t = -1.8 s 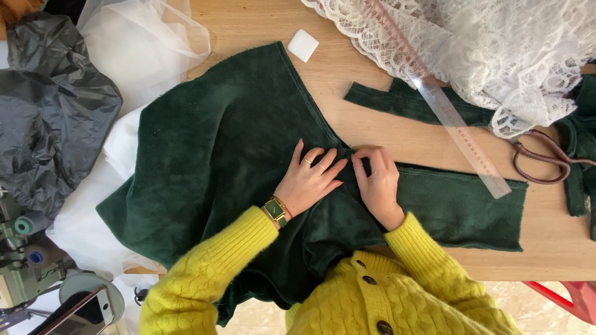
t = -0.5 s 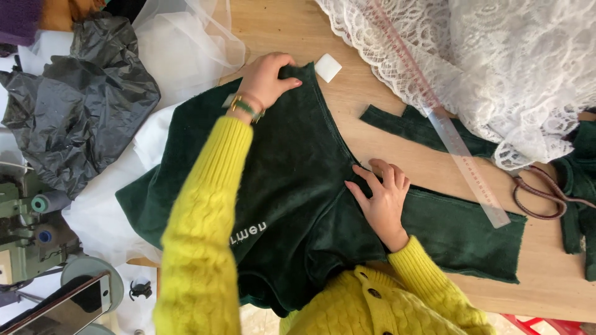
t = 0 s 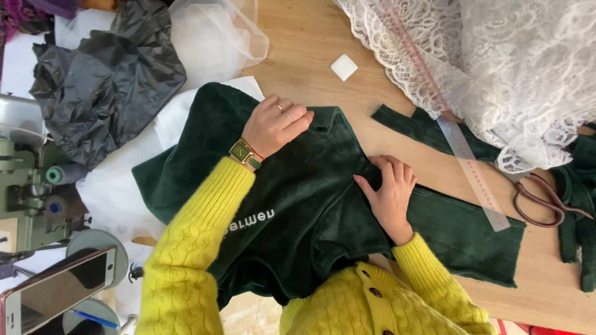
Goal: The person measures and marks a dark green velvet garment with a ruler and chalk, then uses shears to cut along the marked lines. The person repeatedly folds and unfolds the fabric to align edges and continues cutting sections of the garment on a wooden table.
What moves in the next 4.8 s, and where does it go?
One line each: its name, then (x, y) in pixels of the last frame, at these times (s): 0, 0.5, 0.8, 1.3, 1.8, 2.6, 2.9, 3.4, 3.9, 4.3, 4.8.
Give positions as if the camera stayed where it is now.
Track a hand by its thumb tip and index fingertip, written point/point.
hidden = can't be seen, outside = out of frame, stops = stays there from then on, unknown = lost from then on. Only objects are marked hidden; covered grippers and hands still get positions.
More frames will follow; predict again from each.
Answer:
dark green velvet garment: (284, 200) (292, 212) (295, 204) (298, 225) (307, 230) (302, 225) (297, 219) (301, 245) (267, 291) (317, 250) (296, 250)
tailor's shears with red-brown handles: (520, 186) (520, 186) (520, 186) (521, 181) outside (389, 180) (387, 181) (392, 196) (423, 329) (421, 219) (439, 313)
left hand: (313, 115)/(305, 119) (342, 134)/(326, 99) (371, 204)/(376, 167) (378, 208)/(371, 191) (381, 192)/(379, 194) (263, 163)/(253, 142) (244, 163)/(227, 142) (211, 186)/(203, 178) (68, 334)/(75, 315) (333, 161)/(348, 137) (192, 199)/(196, 198)
right hand: (355, 175)/(373, 161) (365, 245)/(360, 252) (374, 262)/(360, 262) (535, 208)/(548, 178) outside (382, 199)/(385, 182) (382, 199)/(387, 193) (393, 215)/(403, 211) outside (427, 235)/(428, 223) (441, 316)/(441, 313)

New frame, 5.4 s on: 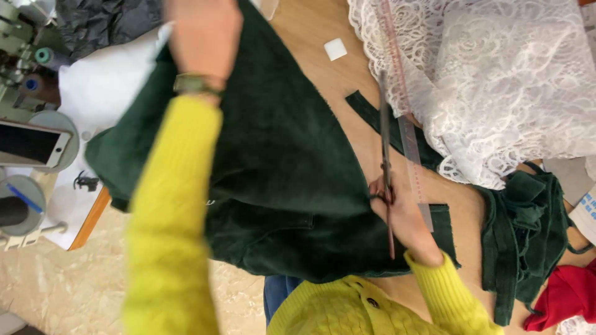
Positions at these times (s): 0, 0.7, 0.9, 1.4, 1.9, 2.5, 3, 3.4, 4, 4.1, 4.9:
dark green velvet garment: (261, 163) (267, 161) (248, 151) (251, 166) (250, 166) (251, 164) stops
tailor's shears with red-brown handles: (386, 177) (386, 213) (400, 216) (412, 243) (390, 219) (391, 214) (381, 198) (372, 185) (356, 162) (355, 162) (346, 152)
left hand: (202, 8)/(200, 2) (273, 53)/(276, 26) (346, 169)/(350, 135) (344, 188)/(351, 185) (347, 191)/(352, 188) stops
right hand: (375, 201)/(379, 194) (372, 214)/(375, 214) (396, 224)/(387, 221) (424, 250)/(398, 236) (389, 226)/(378, 215) (393, 220)/(378, 219) (380, 199)/(376, 198) (370, 183)/(368, 203) (348, 162)/(352, 175) (345, 161)/(351, 171) (340, 151)/(348, 168)

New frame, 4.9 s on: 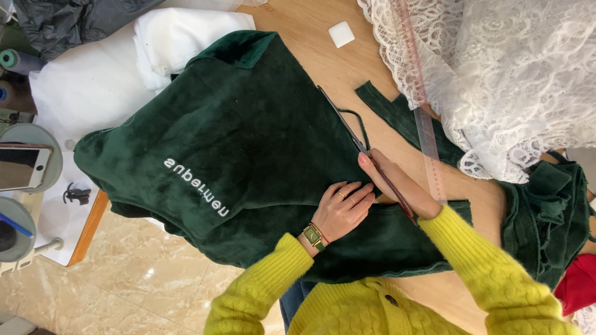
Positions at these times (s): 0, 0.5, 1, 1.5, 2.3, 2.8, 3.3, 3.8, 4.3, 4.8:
dark green velvet garment: (260, 169) (258, 169) (260, 186) (260, 176) (285, 184) (291, 175) (280, 169) (280, 192) (267, 216) (265, 239)
tailor's shears with red-brown handles: (364, 153) (400, 154) (437, 165) (442, 164) (442, 164) (442, 164) (441, 164) (439, 169) stops
clear plastic ruler: (422, 108) (422, 108) (439, 111) (441, 117) stops
wide notched green velvet offcut: (400, 117) (400, 117) (425, 119) stops
thin green velvet trimming: (359, 121) (375, 142) (396, 137) stops
left hand: (369, 202)/(374, 196) (369, 202)/(372, 195) (272, 134)/(272, 121) (231, 66)/(229, 47) (268, 48)/(255, 50) (268, 53)/(262, 43) (386, 232)/(377, 183) (269, 155)/(264, 152) (176, 197)/(170, 201) (232, 233)/(222, 237)
right hand: (360, 154)/(367, 170) (382, 158)/(399, 151) (431, 188)/(448, 163) (313, 136)/(331, 117) (390, 217)/(400, 220) (387, 208)/(398, 198) (442, 198)/(456, 171) (356, 163)/(366, 140) (388, 206)/(391, 185) (361, 227)/(346, 213)

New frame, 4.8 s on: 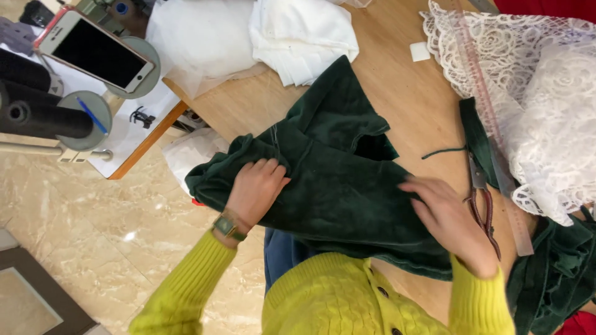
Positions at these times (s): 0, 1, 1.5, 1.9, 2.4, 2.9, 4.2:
dark green velvet garment: (326, 186) (314, 201) (381, 216) (369, 201) (362, 197) (360, 197) (376, 203)
left hand: (288, 179)/(280, 179) (269, 179)/(274, 178) (368, 163)/(359, 180) (360, 186)/(362, 181) (365, 191)/(362, 184) (362, 194)/(359, 188) (348, 212)/(358, 204)
right hand: (410, 204)/(399, 188) (322, 196)/(321, 183) (478, 222)/(490, 207) (404, 207)/(420, 190) (377, 191)/(381, 190) (372, 191)/(379, 196) (409, 234)/(412, 201)

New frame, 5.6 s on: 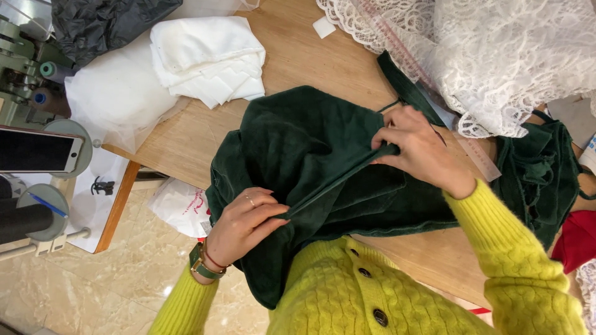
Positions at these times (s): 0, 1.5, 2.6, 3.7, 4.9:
dark green velvet garment: (312, 181) (306, 185) (307, 188) (306, 189) (289, 196)
left hand: (283, 219)/(288, 208) (275, 231)/(277, 221) (246, 216)/(248, 209) (248, 216)/(247, 204) (249, 213)/(250, 211)
right hand: (374, 164)/(378, 148) (316, 133)/(319, 126) (363, 146)/(370, 145) (378, 151)/(373, 132) (380, 144)/(390, 141)

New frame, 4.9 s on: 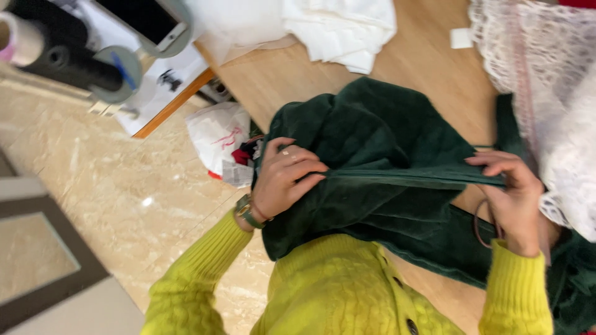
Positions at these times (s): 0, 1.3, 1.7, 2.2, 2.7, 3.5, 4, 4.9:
dark green velvet garment: (363, 177) (384, 170) (365, 164) (375, 168) (369, 150) (385, 144) (381, 145) (379, 139)
tailor's shears with red-brown handles: (486, 205) (486, 205) (486, 205) (486, 205) (486, 205) (486, 205) (486, 205) (493, 188)
left hand: (325, 172)/(326, 171) (319, 100)/(319, 98) (374, 94)/(371, 83) (407, 117)/(409, 109) (379, 25)/(383, 29) (434, 40)/(413, 25) (434, 68)/(426, 35) (433, 173)/(437, 134)
right hand: (476, 175)/(489, 177) (482, 104)/(490, 102) (443, 148)/(453, 147) (461, 175)/(473, 172) (364, 223)/(350, 204) (444, 194)/(455, 186) (451, 196)/(446, 185) (512, 219)/(526, 204)

